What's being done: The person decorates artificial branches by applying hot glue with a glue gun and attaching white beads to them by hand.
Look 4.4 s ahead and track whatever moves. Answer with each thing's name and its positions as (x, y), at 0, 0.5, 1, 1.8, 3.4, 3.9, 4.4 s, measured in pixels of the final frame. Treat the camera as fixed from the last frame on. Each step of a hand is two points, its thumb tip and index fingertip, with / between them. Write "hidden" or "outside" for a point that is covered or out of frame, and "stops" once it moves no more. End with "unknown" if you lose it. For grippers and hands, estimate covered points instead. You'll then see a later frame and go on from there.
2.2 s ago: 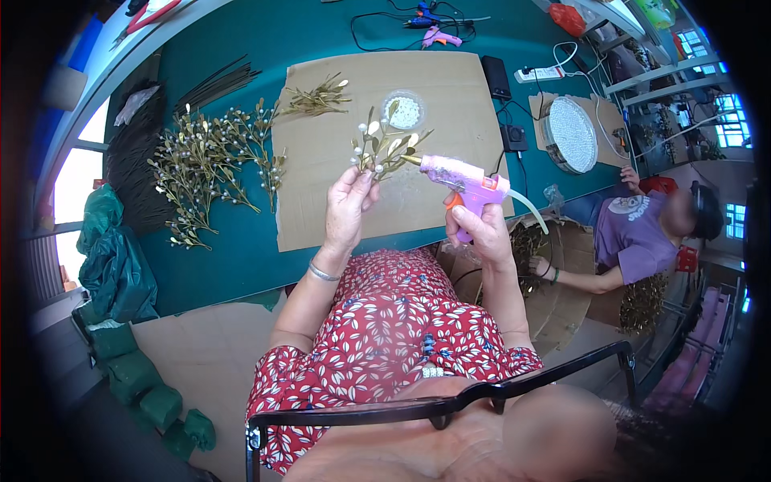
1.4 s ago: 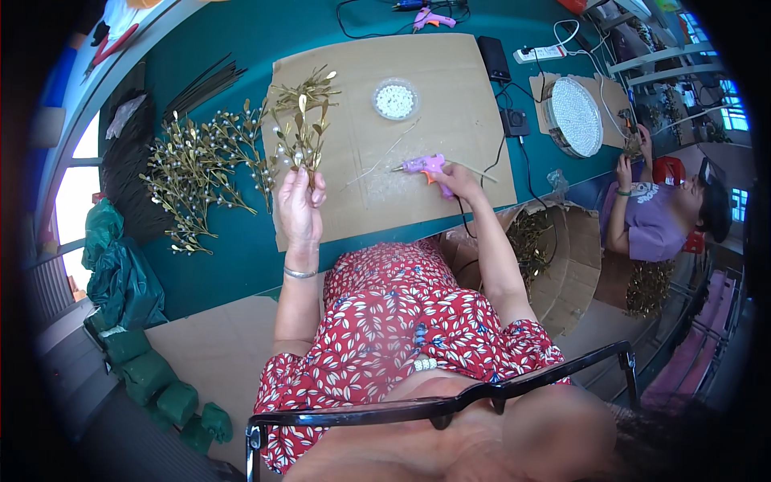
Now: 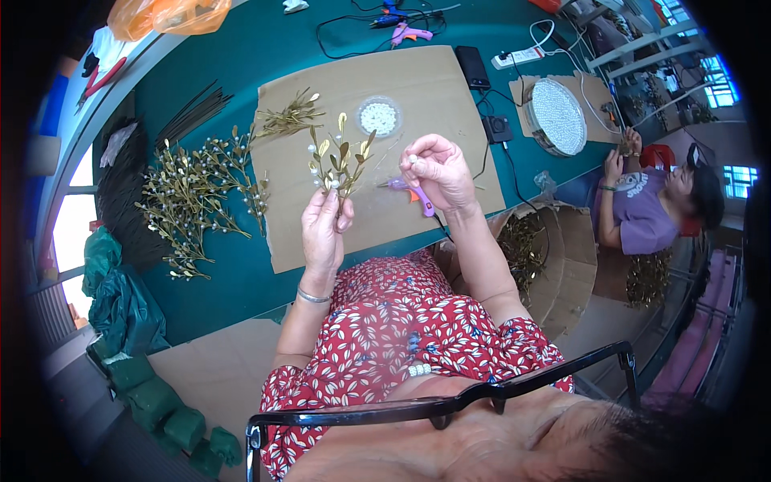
gold leafy branch with white beads: (339, 165) (369, 183) (371, 194) (370, 196) stops
small white bead: (413, 158) (420, 194) (407, 208) (405, 210) (399, 213) stops
left hand: (331, 191)/(341, 191) (355, 210)/(365, 204) (357, 216)/(366, 205) (358, 217)/(363, 205) (353, 217)/(357, 207) stops
right hand: (417, 165)/(412, 152) (418, 205)/(424, 193) (408, 218)/(415, 202) (407, 222)/(408, 203) (404, 221)/(402, 202) stops

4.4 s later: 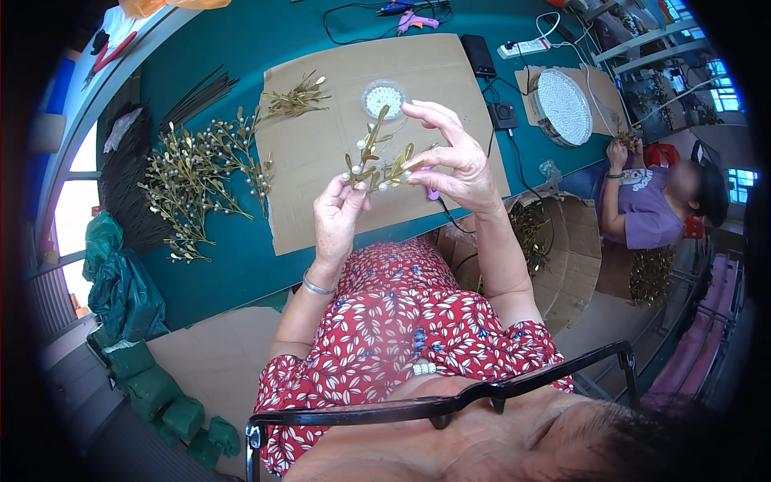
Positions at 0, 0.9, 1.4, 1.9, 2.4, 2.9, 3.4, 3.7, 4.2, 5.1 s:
pink hot glue gun: (430, 184) (430, 184) (422, 159) (415, 202) (436, 185) (464, 155) (483, 164) (488, 154) (433, 172) (433, 172)
gold leafy branch with white beads: (375, 164) (340, 144) (320, 139) (324, 146) (335, 155) (385, 160) (406, 175) (344, 137) (355, 155) (393, 165)
left hand: (362, 183)/(366, 174) (337, 175)/(346, 164) (320, 168)/(345, 155) (321, 173)/(349, 161) (334, 181)/(363, 173) (374, 188)/(386, 177) (394, 196)/(402, 180) (347, 169)/(361, 158) (346, 181)/(367, 171) (378, 195)/(396, 186)
right hand: (410, 184)/(412, 164) (446, 173)/(453, 164) (430, 181)/(430, 172) (439, 211)/(434, 192) (417, 208)/(420, 183) (411, 179)/(428, 155) (437, 195)/(445, 170) (456, 170)/(461, 156) (431, 161)/(435, 157) (414, 193)/(409, 185)

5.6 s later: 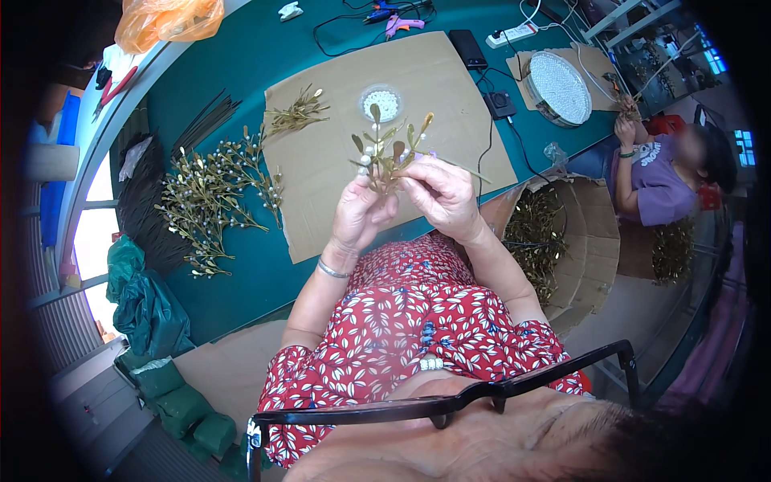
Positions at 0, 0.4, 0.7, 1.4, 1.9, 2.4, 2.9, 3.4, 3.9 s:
gold leafy branch with white beads: (387, 157) (388, 169) (411, 186) (432, 196) (418, 189) (430, 187) (423, 177) (449, 184) (409, 162)
left hand: (373, 184)/(389, 176) (380, 191)/(405, 199) (398, 200)/(413, 220) (396, 189)/(409, 187) (404, 171)/(404, 165) (417, 163)/(414, 162) (407, 161)/(405, 159) (408, 182)/(422, 187) (397, 188)/(400, 173)
right hand: (408, 181)/(405, 173) (444, 152)/(425, 130) (446, 122)/(413, 111) (423, 160)/(419, 162) (430, 164)/(428, 161) (448, 159)/(449, 157) (447, 144)/(444, 145) (463, 145)/(458, 146) (490, 100)/(480, 94)

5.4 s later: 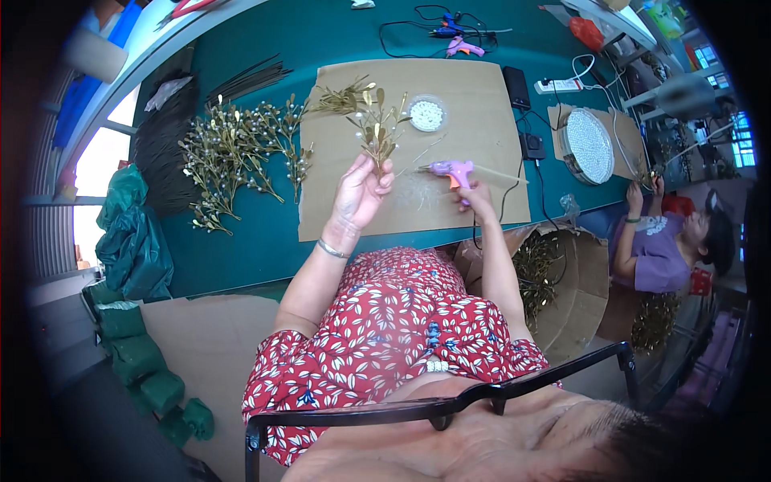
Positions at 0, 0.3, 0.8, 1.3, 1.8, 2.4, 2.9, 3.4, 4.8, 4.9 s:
pink hot glue gun: (455, 172) (525, 170) (479, 189) (480, 186) (482, 188) (471, 172) (462, 185) stops
gold leafy branch with white beads: (377, 129) (374, 126) (404, 125) (415, 131) (417, 133) (382, 119) (366, 132) (368, 138) (428, 159) (428, 161)
left hand: (368, 159)/(378, 150) (368, 155)/(375, 146) (386, 151)/(385, 139) (396, 156)/(395, 145) (398, 156)/(395, 144) (371, 148)/(371, 141) (364, 166)/(362, 162) (364, 176)/(363, 175) (409, 192)/(406, 176) (411, 194)/(408, 178)
right hand: (460, 191)/(464, 183) (501, 191)/(519, 164) (469, 209)/(463, 200) (470, 209)/(464, 203) (472, 210)/(467, 203) (470, 184)/(466, 183) (460, 136)/(459, 140) (435, 127)/(430, 125) (460, 193)/(459, 183) (457, 195)/(458, 185)

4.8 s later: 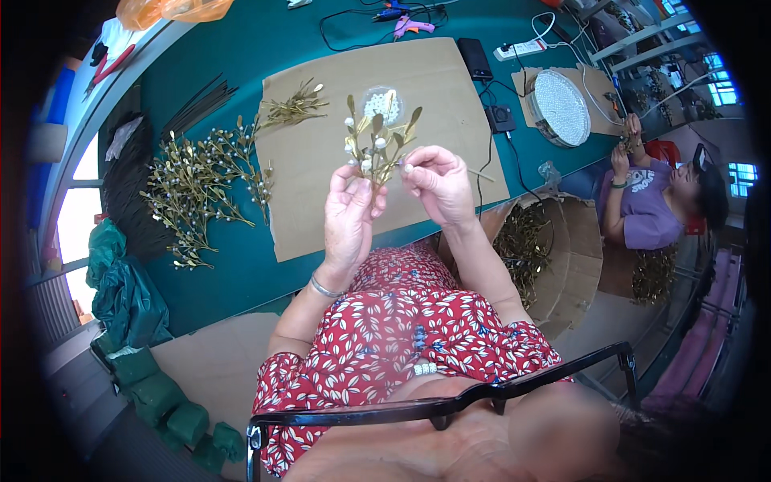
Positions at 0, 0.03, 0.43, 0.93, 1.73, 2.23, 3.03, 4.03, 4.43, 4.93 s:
pink hot glue gun: (428, 159) (428, 159) (428, 159) (428, 159) (428, 159) (428, 159) (442, 143) (435, 162) stops
gold leafy branch with white beads: (377, 145) (378, 147) (378, 147) (383, 147) (376, 136) (378, 140) (340, 136) (352, 136) stops
small white bead: (408, 167) (407, 172) (397, 180) (399, 175) (389, 168) (388, 173) hidden hidden hidden hidden
left hand: (363, 181)/(360, 165) (365, 183)/(362, 167) (364, 186)/(359, 167) (366, 178)/(356, 159) (363, 172)/(354, 154) (364, 176)/(355, 157) (330, 163)/(350, 151) unknown
right hand: (413, 173)/(411, 163) (410, 176)/(409, 165) (401, 188)/(402, 174) (403, 181)/(404, 170) (391, 176)/(396, 165) (393, 177)/(398, 166) (437, 164)/(438, 150) (426, 182)/(423, 178) (426, 184)/(423, 176) (428, 182)/(425, 170)

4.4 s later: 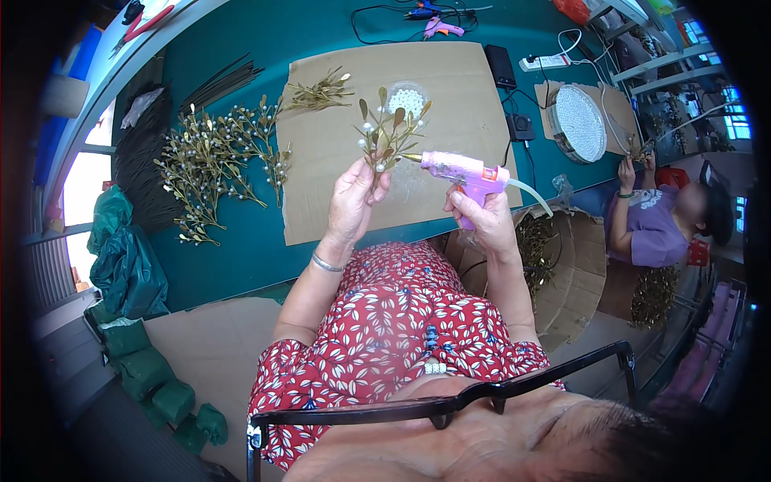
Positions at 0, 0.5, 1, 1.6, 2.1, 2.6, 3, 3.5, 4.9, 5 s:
pink hot glue gun: (466, 175) (468, 175) (468, 175) (469, 176) (475, 172) (473, 170) (466, 172) (451, 174) (427, 154) (427, 154)
gold leafy branch with white beads: (388, 136) (388, 135) (387, 134) (386, 134) (387, 135) (391, 136) (387, 135) (348, 127) (333, 116) (336, 114)
left hand: (367, 164)/(387, 155) (368, 164)/(383, 150) (368, 162)/(383, 151) (367, 163)/(381, 149) (367, 162)/(381, 150) (367, 163)/(378, 148) (363, 164)/(373, 146) (340, 156)/(356, 147) (325, 151)/(339, 142) (328, 151)/(338, 141)

